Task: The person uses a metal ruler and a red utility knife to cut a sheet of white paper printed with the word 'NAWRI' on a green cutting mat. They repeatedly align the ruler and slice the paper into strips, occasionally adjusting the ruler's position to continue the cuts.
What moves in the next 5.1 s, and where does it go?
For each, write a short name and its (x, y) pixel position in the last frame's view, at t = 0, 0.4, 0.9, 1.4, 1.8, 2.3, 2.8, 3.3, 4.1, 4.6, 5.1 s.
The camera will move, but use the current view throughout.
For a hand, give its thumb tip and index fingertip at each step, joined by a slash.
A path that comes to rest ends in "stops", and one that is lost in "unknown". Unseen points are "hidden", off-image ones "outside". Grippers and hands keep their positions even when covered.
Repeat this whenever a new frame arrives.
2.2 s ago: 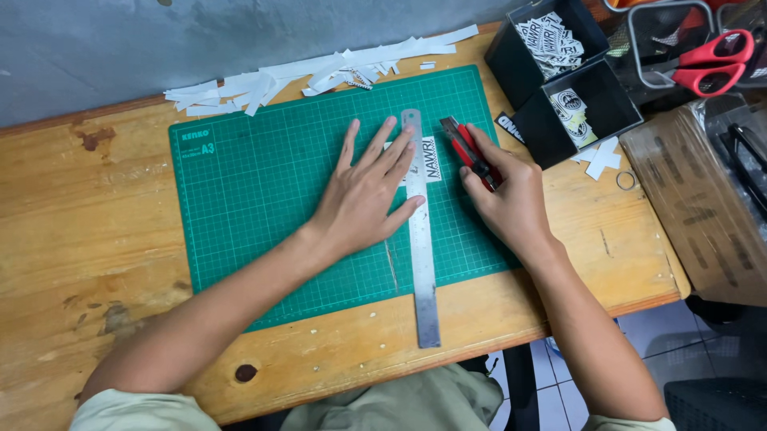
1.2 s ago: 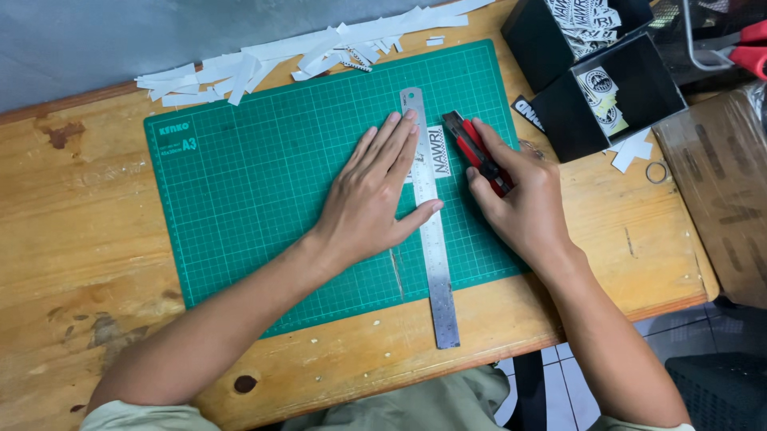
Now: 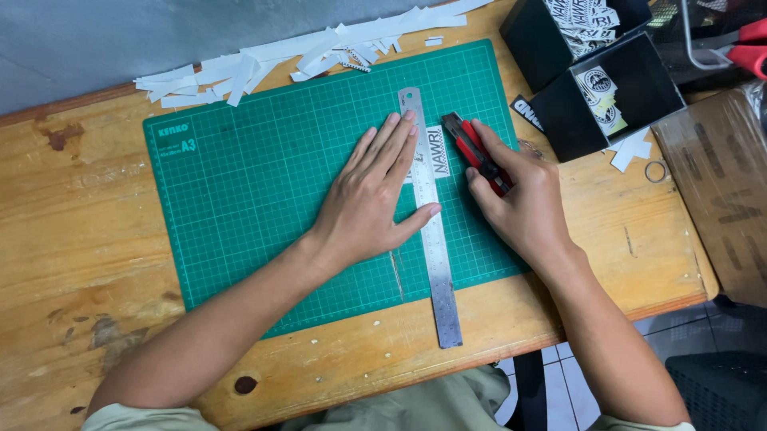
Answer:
red utility knife: (476, 152) (474, 153) (447, 156) (468, 146) (479, 144) (472, 147) (447, 154) (440, 149) (497, 184) (486, 176) (569, 134)
white NAWRI sticker: (439, 152) (439, 152) (437, 159) (436, 151) (438, 152) (439, 151) (438, 157) (434, 156) (438, 152) (440, 147) (529, 78)
left hand: (440, 211)/(418, 133) (439, 210)/(418, 134) (437, 208)/(416, 133) (439, 209)/(418, 132) (439, 208)/(417, 130) (440, 208)/(419, 130) (436, 208)/(418, 135) (430, 208)/(418, 135) (436, 206)/(419, 141) (437, 206)/(444, 155) (463, 153)/(533, 88)
right hand: (472, 172)/(473, 122) (473, 171)/(473, 123) (453, 181)/(449, 132) (467, 168)/(469, 119) (476, 164)/(479, 117) (473, 168)/(473, 120) (454, 182)/(449, 129) (447, 179)/(443, 129) (495, 209)/(493, 158) (477, 195)/(469, 143) (550, 153)/(570, 88)

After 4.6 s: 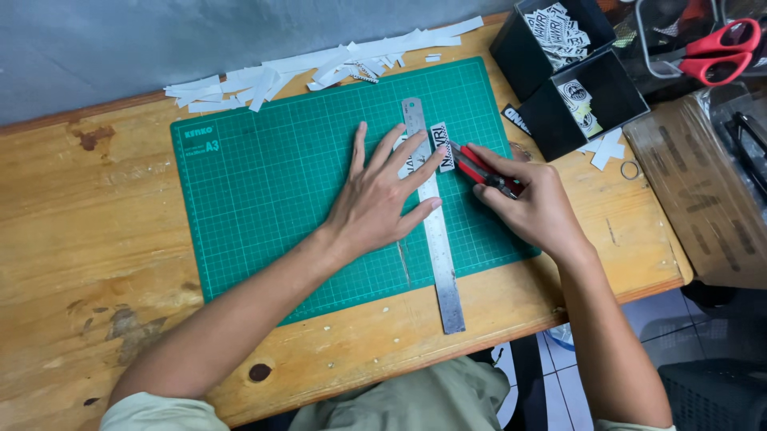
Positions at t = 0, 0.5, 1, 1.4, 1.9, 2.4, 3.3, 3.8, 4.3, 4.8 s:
metal ruler: (433, 217) (434, 214) (434, 214) (432, 220) (418, 228) (420, 222) stops
red utility knife: (483, 171) (554, 132) (616, 84) (477, 128) (461, 141) (459, 142) (460, 143) (460, 143) (460, 144) (447, 159)
white NAWRI sticker: (442, 147) (519, 85) (552, 26) hidden hidden hidden hidden hidden hidden hidden
left hand: (440, 200)/(445, 154) (462, 151)/(522, 91) (487, 94)/(545, 19) (438, 191)/(425, 127) (425, 210)/(411, 138) stops
right hand: (476, 188)/(467, 143) (538, 149)/(554, 93) (606, 104)/(618, 52) (470, 148)/(470, 100) (459, 161)/(459, 116) (459, 161)/(458, 119) (460, 160)/(458, 119) (460, 160)/(459, 120) (460, 160)/(459, 120) (447, 173)/(441, 133)

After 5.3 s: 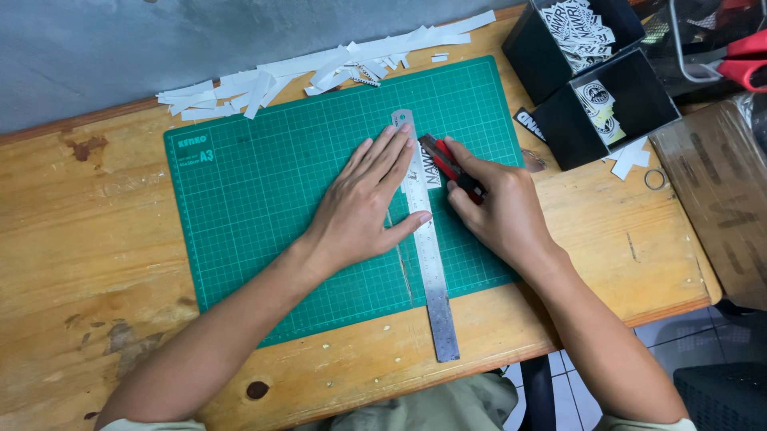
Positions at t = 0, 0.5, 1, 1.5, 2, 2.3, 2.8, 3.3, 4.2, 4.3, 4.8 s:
red utility knife: (452, 169) (470, 155) (469, 155) (470, 156) (450, 169) (439, 168) (432, 177) (490, 199) (510, 181) (524, 177) (518, 193)
white NAWRI sticker: (429, 166) (430, 163) (430, 162) (430, 164) (431, 168) (429, 169) (426, 165) (428, 165) (467, 153) (478, 144) (482, 158)
left hand: (430, 218)/(415, 143) (430, 218)/(415, 142) (431, 218)/(416, 142) (431, 219)/(417, 142) (431, 218)/(415, 151) (429, 218)/(414, 155) (428, 217)/(414, 155) (428, 216)/(414, 155) (439, 213)/(465, 147) (446, 201)/(480, 138) (463, 206)/(485, 160)
right hand: (455, 186)/(447, 141) (472, 175)/(468, 131) (473, 174)/(468, 130) (472, 174)/(468, 131) (452, 190)/(448, 145) (445, 191)/(441, 145) (449, 212)/(438, 163) (489, 224)/(486, 175) (494, 200)/(490, 149) (507, 195)/(503, 143) (509, 209)/(505, 163)

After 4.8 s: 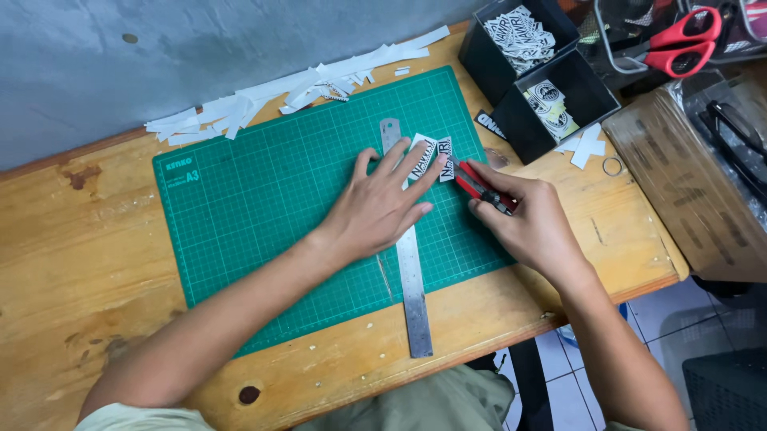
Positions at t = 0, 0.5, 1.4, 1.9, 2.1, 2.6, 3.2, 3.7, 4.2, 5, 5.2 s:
metal ruler: (405, 238) (405, 238) (405, 238) (405, 238) (405, 238) (405, 238) (405, 238) (405, 238) (405, 238) (412, 225) (411, 224)
red utility knife: (482, 189) (530, 154) (495, 165) (477, 150) (466, 155) (466, 158) (463, 162) (462, 152) (452, 152) (436, 171) (434, 173)
white NAWRI sticker: (445, 159) (489, 111) hidden hidden hidden hidden hidden hidden hidden hidden hidden
white NAWRI printed paper: (419, 158) (419, 162) (419, 168) (399, 150) (359, 159) (345, 165) (368, 169) (425, 186) (425, 179) (416, 190) (417, 192)
left hand: (432, 205)/(447, 161) (452, 160)/(492, 113) (411, 169)/(437, 143) (390, 134)/(412, 110) (350, 159)/(355, 152) (345, 175)/(346, 142) (366, 182)/(366, 144) (412, 178)/(441, 136) (417, 235)/(390, 143) (420, 222)/(381, 141) (420, 222)/(381, 141)
right hand: (474, 204)/(467, 162) (514, 170)/(517, 119) (496, 184)/(482, 138) (469, 166)/(473, 122) (461, 173)/(462, 132) (461, 175)/(462, 134) (458, 178)/(458, 137) (431, 177)/(460, 106) (439, 173)/(466, 110) (427, 192)/(450, 123) (428, 192)/(449, 125)

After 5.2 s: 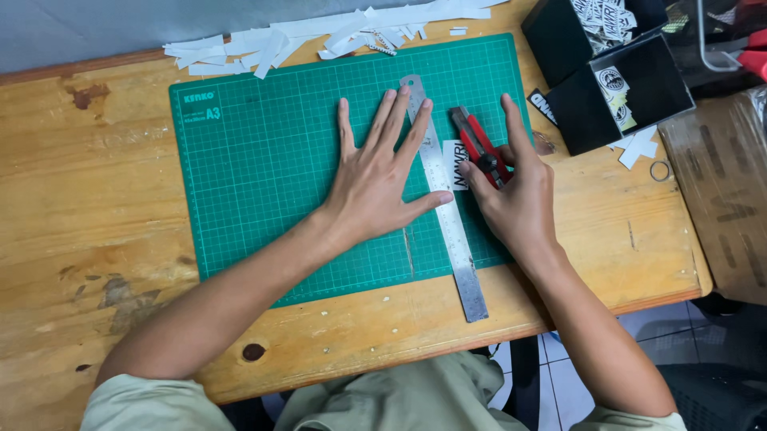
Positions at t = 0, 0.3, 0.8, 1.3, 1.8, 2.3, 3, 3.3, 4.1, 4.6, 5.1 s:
red utility knife: (479, 147) (476, 144) (495, 135) (517, 122) (512, 123) (505, 124) (501, 126) stops
left hand: (456, 198)/(431, 103) (458, 204)/(444, 116) (452, 205)/(446, 121) (454, 212)/(452, 129) (454, 209)/(453, 126) (455, 207)/(452, 125) (454, 206)/(451, 126) stops
right hand: (468, 167)/(507, 96) (460, 166)/(504, 92) (478, 155)/(523, 92) (511, 130)/(517, 100) (504, 132)/(517, 99) (497, 132)/(506, 101) (494, 133)/(502, 102) stops

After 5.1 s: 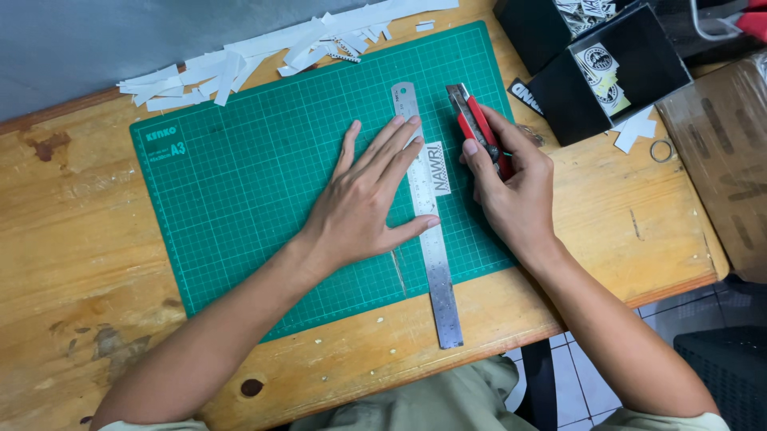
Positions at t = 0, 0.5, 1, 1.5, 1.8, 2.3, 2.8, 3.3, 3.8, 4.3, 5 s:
metal ruler: (428, 215) (427, 215) (427, 216) (428, 215) (428, 217) (430, 214) (428, 219) (428, 223) (428, 219) (415, 229) (351, 248)
red utility knife: (477, 131) (476, 131) (485, 134) (447, 172) (439, 168) (454, 230) (506, 204) (485, 176) (643, 45) (470, 139) (427, 128)
white NAWRI printed paper: (439, 169) (438, 169) (438, 170) (436, 178) (435, 176) (437, 164) (439, 150) (448, 137) outside hidden hidden
left hand: (441, 220)/(425, 140) (440, 220)/(426, 141) (439, 221)/(424, 157) (436, 222)/(419, 160) (436, 224)/(419, 165) (437, 221)/(419, 168) (432, 215)/(425, 158) (433, 206)/(452, 139) (542, 16)/outside (438, 200)/(423, 118) (365, 223)/(340, 144)
right hand: (469, 140)/(476, 105) (469, 139)/(476, 104) (469, 153)/(484, 101) (447, 193)/(447, 144) (451, 189)/(442, 142) (466, 261)/(457, 208) (502, 221)/(506, 180) (476, 189)/(477, 142) (630, 69)/(635, 61) (472, 161)/(473, 120) (421, 189)/(411, 155)

